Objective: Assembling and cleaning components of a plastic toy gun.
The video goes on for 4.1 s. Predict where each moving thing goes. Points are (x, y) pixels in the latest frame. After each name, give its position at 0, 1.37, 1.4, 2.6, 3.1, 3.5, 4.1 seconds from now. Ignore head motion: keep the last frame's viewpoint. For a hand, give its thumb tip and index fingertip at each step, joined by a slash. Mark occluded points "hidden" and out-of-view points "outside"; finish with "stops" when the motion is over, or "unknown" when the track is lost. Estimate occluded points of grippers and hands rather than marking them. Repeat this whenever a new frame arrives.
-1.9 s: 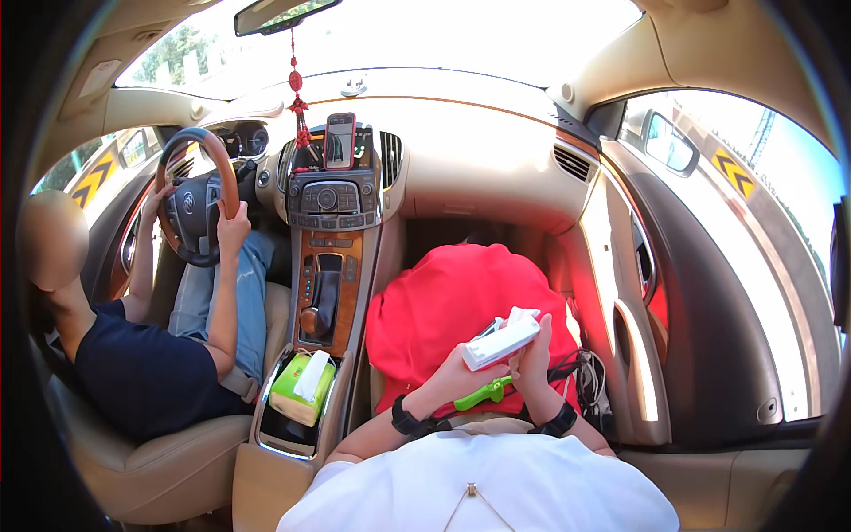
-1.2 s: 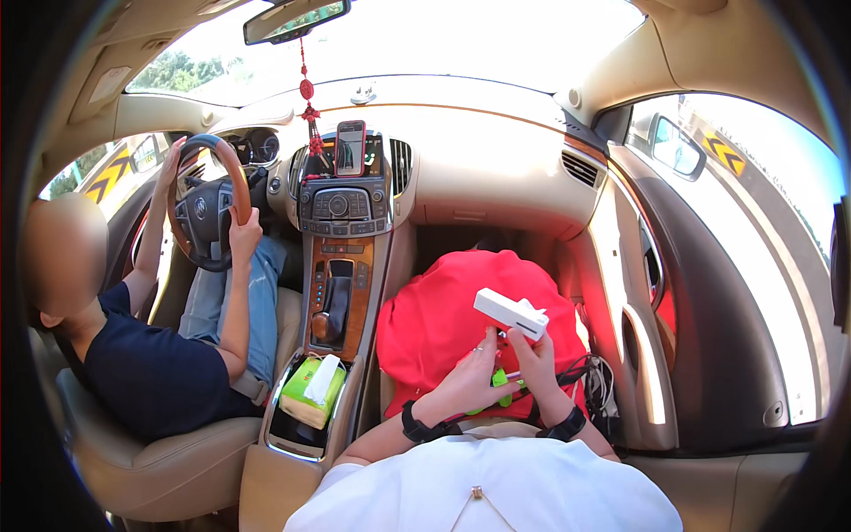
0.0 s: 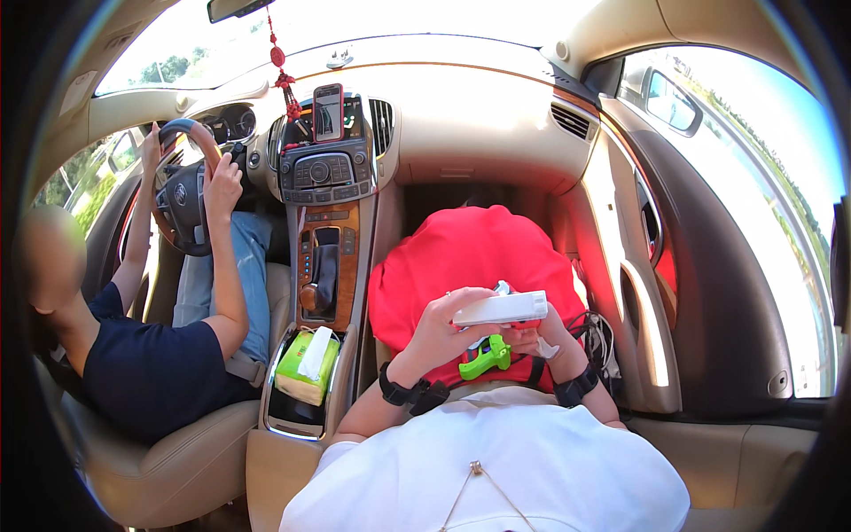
white and red toy pistol: (500, 310) (500, 313) (499, 317) (495, 297) (494, 288) (497, 271) (499, 284)
crumpled white tissue: (545, 347) (545, 353) (545, 354) (533, 341) (528, 331) (528, 313) (548, 276)
left hand: (497, 327)/(494, 294) (497, 324)/(491, 266) (499, 328)/(494, 269) (498, 303)/(484, 281) (478, 287)/(480, 279) (485, 286)/(460, 250) (501, 313)/(489, 259)
right hand: (520, 293)/(501, 309) (517, 300)/(491, 310) (515, 303)/(488, 314) (525, 313)/(490, 323) (522, 305)/(488, 306) (525, 286)/(499, 295) (543, 278)/(526, 283)

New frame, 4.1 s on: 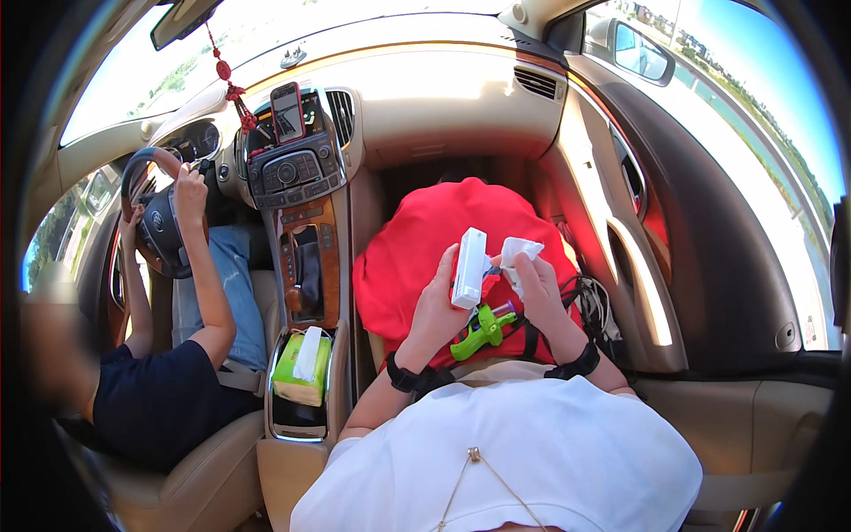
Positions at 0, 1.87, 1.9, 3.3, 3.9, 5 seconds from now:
white and red toy pistol: (469, 269) (462, 291) (463, 291) (493, 293) (449, 244) (495, 301)
crumpled white tissue: (519, 255) (464, 299) (465, 297) (503, 241) (477, 229) (486, 267)
left hand: (476, 299)/(455, 245) (479, 319)/(480, 288) (478, 320)/(481, 288) (504, 327)/(507, 300) (465, 277)/(468, 256) (493, 324)/(497, 281)
right hand: (512, 259)/(496, 266) (466, 267)/(471, 272) (468, 262)/(474, 267) (525, 232)/(500, 262) (477, 240)/(475, 215) (472, 261)/(461, 283)

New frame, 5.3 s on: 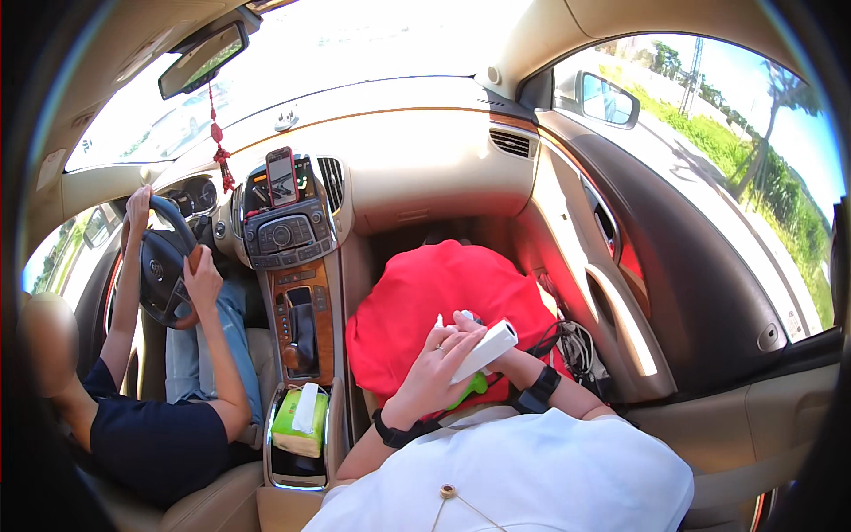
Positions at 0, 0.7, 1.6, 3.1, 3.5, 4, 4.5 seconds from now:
white and red toy pistol: (484, 351) (488, 334) (430, 303) (448, 331) (456, 346) (427, 336) (434, 353)
crumpled white tissue: (452, 319) (464, 306) (487, 295) (483, 298) (444, 327) (462, 303) (424, 338)
left hand: (472, 369)/(481, 332) (475, 352)/(479, 315) (439, 322)/(431, 301) (452, 345)/(452, 332) (479, 362)/(476, 348) (433, 351)/(435, 337) (458, 367)/(454, 351)
right hand: (457, 308)/(449, 334) (474, 296)/(464, 310) (490, 290)/(479, 296) (493, 301)/(478, 312) (455, 336)/(451, 328) (467, 306)/(463, 318) (434, 335)/(435, 334)

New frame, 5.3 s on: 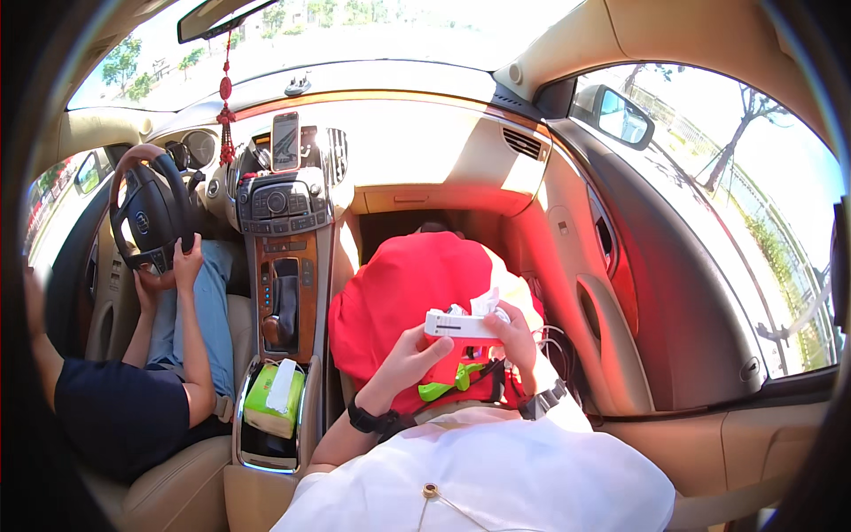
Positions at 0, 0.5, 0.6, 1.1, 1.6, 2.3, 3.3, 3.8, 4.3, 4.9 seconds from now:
white and red toy pistol: (461, 329) (527, 266) (524, 266) (486, 322) (474, 322) stops
gray, white and red toy blaster: (471, 352) (471, 352) (463, 301) (469, 293) (515, 239) (580, 254) (575, 279) (554, 304) (543, 317) (623, 305)
crumpled white tissue: (487, 305) (526, 318) (527, 315) (507, 288) (502, 291) (471, 365) (545, 279) (555, 275) (505, 302) (536, 271)
left hand: (449, 340)/(458, 330) (434, 326)/(417, 311) (449, 345)/(431, 319) (449, 339)/(433, 319) (450, 297)/(432, 283) (469, 310)/(457, 289) (477, 320)/(476, 300) (490, 349)/(479, 304) (501, 362)/(499, 340) (517, 363)/(516, 335)
right hand: (485, 315)/(476, 307) (553, 267)/(539, 270) (552, 264)/(539, 269) (511, 289)/(498, 296) (499, 291)/(498, 299) (481, 382)/(473, 367) (542, 284)/(531, 282) (550, 286)/(545, 270) (516, 299)/(515, 304) (561, 269)/(539, 271)

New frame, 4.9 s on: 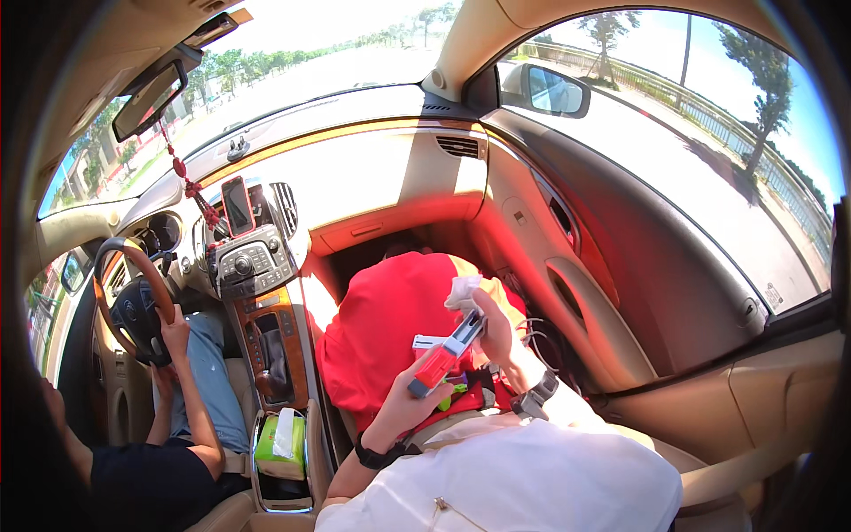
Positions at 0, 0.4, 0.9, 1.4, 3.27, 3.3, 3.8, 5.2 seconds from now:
gray, white and red toy blaster: (448, 354) (442, 364) (429, 357) (425, 335) (393, 345) (394, 345) (409, 351) (386, 341)
crumpled white tissue: (463, 293) (458, 319) (453, 320) (410, 321) (402, 372) (402, 372) (422, 361) (420, 373)
left hand: (453, 389)/(449, 362) (448, 395)/(445, 357) (428, 396)/(429, 387) (422, 369)/(426, 366) (405, 376)/(406, 368) (405, 374)/(405, 366) (410, 380)/(412, 372) (391, 369)/(391, 363)
right hand: (488, 285)/(466, 291) (478, 308)/(468, 323) (491, 325)/(459, 322) (430, 345)/(417, 338) (412, 370)/(402, 348) (409, 371)/(399, 352) (417, 366)/(413, 349) (419, 362)/(413, 362)

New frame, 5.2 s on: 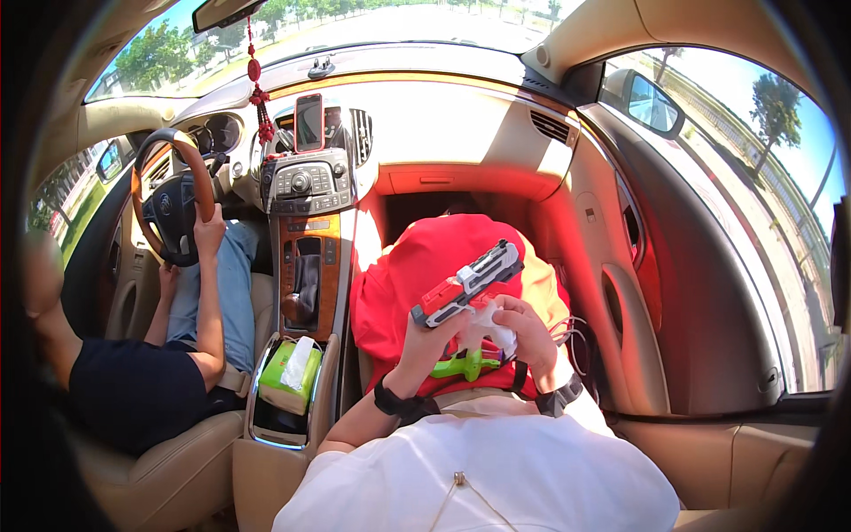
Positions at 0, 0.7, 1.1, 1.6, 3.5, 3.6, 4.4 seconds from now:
gray, white and red toy blaster: (467, 285) (471, 331) (480, 332) (501, 319) (486, 296) (483, 304) (471, 299)
crumpled white tissue: (489, 327) hidden hidden (557, 296) (533, 345) (529, 343) (504, 268)
left hand: (463, 316)/(464, 309) (492, 350)/(486, 334) (485, 356)/(483, 333) (491, 348)/(492, 327) (452, 299)/(437, 266) (456, 311)/(448, 277) (461, 323)/(458, 294)
right hand: (493, 316)/(485, 315) (480, 313)/(485, 316) (512, 301)/(511, 311) (574, 268)/(556, 281) (518, 305)/(507, 297) (517, 309)/(506, 300) (528, 277)/(506, 276)

